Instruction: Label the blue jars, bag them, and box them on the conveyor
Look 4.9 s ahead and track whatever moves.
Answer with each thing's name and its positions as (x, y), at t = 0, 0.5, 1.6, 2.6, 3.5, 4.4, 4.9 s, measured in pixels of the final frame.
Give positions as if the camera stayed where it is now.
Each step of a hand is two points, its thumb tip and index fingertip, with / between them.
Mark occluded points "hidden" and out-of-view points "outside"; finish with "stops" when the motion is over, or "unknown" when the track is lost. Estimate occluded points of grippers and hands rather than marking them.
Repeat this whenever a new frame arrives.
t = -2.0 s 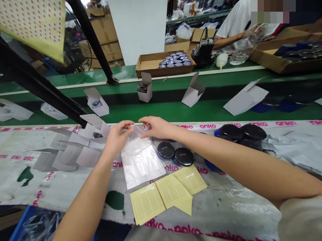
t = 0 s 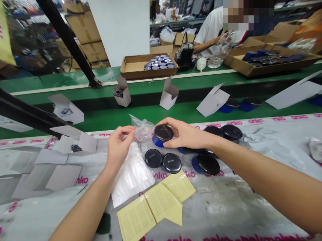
blue jar with black lid: (163, 135) (153, 138) (138, 132) (162, 91) hidden (131, 106) (131, 106)
clear plastic bag: (142, 129) (141, 129) (136, 133) (164, 87) hidden (131, 104) (131, 104)
small white carton: (169, 96) (169, 96) (169, 96) (169, 96) (151, 98) (132, 108) (132, 108)
left hand: (136, 131)/(132, 133) (140, 135)/(138, 138) (134, 135)/(136, 135) (149, 111)/(138, 102) (152, 108)/(150, 96) (127, 150)/(125, 150) (124, 139)/(124, 142)
right hand: (163, 145)/(155, 130) (151, 149)/(149, 117) (131, 126)/(143, 128) (159, 96)/(159, 87) (151, 105)/(148, 102) (138, 139)/(132, 138) (124, 144)/(123, 141)

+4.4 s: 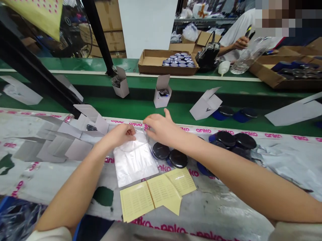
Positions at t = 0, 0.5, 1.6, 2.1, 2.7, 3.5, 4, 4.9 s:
blue jar with black lid: (160, 151) (160, 151) (160, 151) (163, 145) (161, 141) (162, 144) (164, 137) (147, 132)
clear plastic bag: (135, 142) (132, 137) (141, 127) (134, 114) (162, 127) (155, 132) (155, 129) (147, 130)
left hand: (136, 138)/(134, 138) (136, 127)/(136, 130) (139, 121)/(134, 123) (130, 115)/(128, 112) (156, 131)/(159, 128) (153, 136)/(154, 133) (152, 142)/(159, 140) (141, 127)/(140, 123)
right hand: (149, 130)/(143, 127) (135, 132)/(134, 129) (151, 124)/(146, 125) (161, 151)/(156, 136) (156, 145)/(162, 121) (152, 141)/(159, 136) (162, 123)/(164, 131) (151, 130)/(161, 129)

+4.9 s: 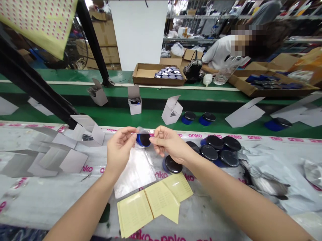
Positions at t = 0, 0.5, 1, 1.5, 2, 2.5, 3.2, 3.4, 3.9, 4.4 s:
blue jar with black lid: (143, 139) (133, 141) (174, 102) (162, 107) (160, 108) (155, 108) stops
clear plastic bag: (143, 137) (132, 141) (176, 101) (162, 106) (160, 107) (155, 106) stops
small white carton: (172, 112) (172, 112) (167, 110) (163, 109) (160, 108) (154, 110) stops
yellow label sheet: (162, 200) (162, 200) (162, 200) (162, 200) (162, 200) (165, 198) (164, 203) (164, 204) (167, 208) (169, 208)
left hand: (138, 135)/(136, 131) (129, 131)/(130, 125) (170, 122)/(160, 102) (162, 119)/(160, 109) (159, 117)/(161, 106) (168, 173)/(161, 175) (169, 192)/(164, 198) (167, 191)/(162, 198) (168, 199)/(169, 197) (166, 198)/(170, 198)
right hand: (147, 137)/(157, 136) (130, 151)/(127, 138) (176, 103)/(181, 94) (165, 111)/(160, 109) (159, 118)/(156, 109) (178, 182)/(191, 192) (172, 195)/(168, 194) (173, 197)/(167, 197) (173, 196)/(170, 198) (175, 191)/(175, 192)

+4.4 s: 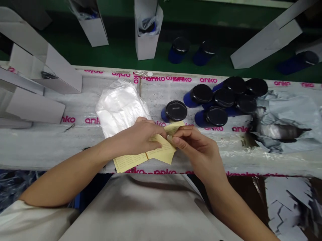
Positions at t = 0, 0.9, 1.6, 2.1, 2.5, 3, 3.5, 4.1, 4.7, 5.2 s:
blue jar with black lid: (179, 50) (179, 50) (179, 50) (179, 50) (179, 50) (158, 48) (170, 59) (149, 73) (142, 70) (144, 70)
yellow label sheet: (162, 151) (156, 147) stops
left hand: (160, 144)/(164, 143) (191, 127)/(186, 130) (197, 115)/(188, 119) (196, 116)/(188, 121) (190, 92)/(183, 90) (159, 60)/(160, 37) (165, 77)/(180, 33) (164, 89)/(152, 50) (162, 91)/(141, 53) (163, 90)/(145, 57)
right hand: (172, 137)/(172, 138) (205, 119)/(203, 128) (213, 108)/(222, 88) (206, 108)/(228, 81) (228, 79)/(263, 56) (213, 36)/(231, 15) (198, 37)/outside (168, 59)/(192, 20) (155, 75)/(183, 32) (155, 79)/(189, 14)

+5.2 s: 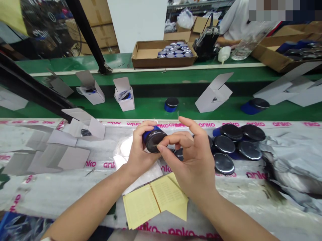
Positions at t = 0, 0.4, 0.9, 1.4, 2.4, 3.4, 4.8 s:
blue jar with black lid: (154, 139) (155, 140) (159, 143) (164, 129) (162, 135) stops
blue jar with black lid: (171, 104) (171, 104) (171, 104) (171, 104) (163, 100) (163, 133) (169, 139)
left hand: (168, 148)/(154, 130) (170, 148)/(156, 130) (171, 151)/(159, 132) (175, 136)/(162, 116) (170, 111)/(164, 92) (164, 146)/(167, 122) (169, 154)/(177, 129)
right hand: (162, 145)/(177, 119) (164, 145)/(180, 121) (165, 143)/(179, 120) (168, 141)/(188, 109) (187, 122)/(189, 117) (172, 137)/(172, 142) (186, 130)/(184, 122)

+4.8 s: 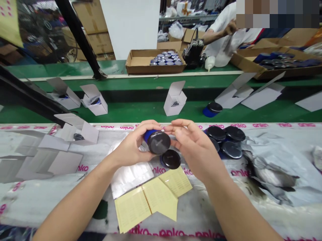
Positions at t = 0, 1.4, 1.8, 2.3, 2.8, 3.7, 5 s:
blue jar with black lid: (157, 141) (145, 160) (145, 160) (145, 160) (149, 161) (138, 159) (127, 147)
clear plastic bag: hidden (119, 149) (119, 139) (116, 136) (123, 139) (127, 145) (126, 146)
left hand: (158, 155)/(164, 131) (120, 137)/(115, 135) (117, 130)/(116, 130) (108, 121)/(103, 124) (118, 128)/(114, 130) (123, 160)/(125, 156) (127, 136)/(129, 141)
right hand: (170, 132)/(171, 125) (122, 141)/(120, 129) (130, 120)/(125, 115) (127, 132)/(129, 131) (148, 172)/(141, 147) (134, 150)/(146, 149) (123, 158)/(124, 143)

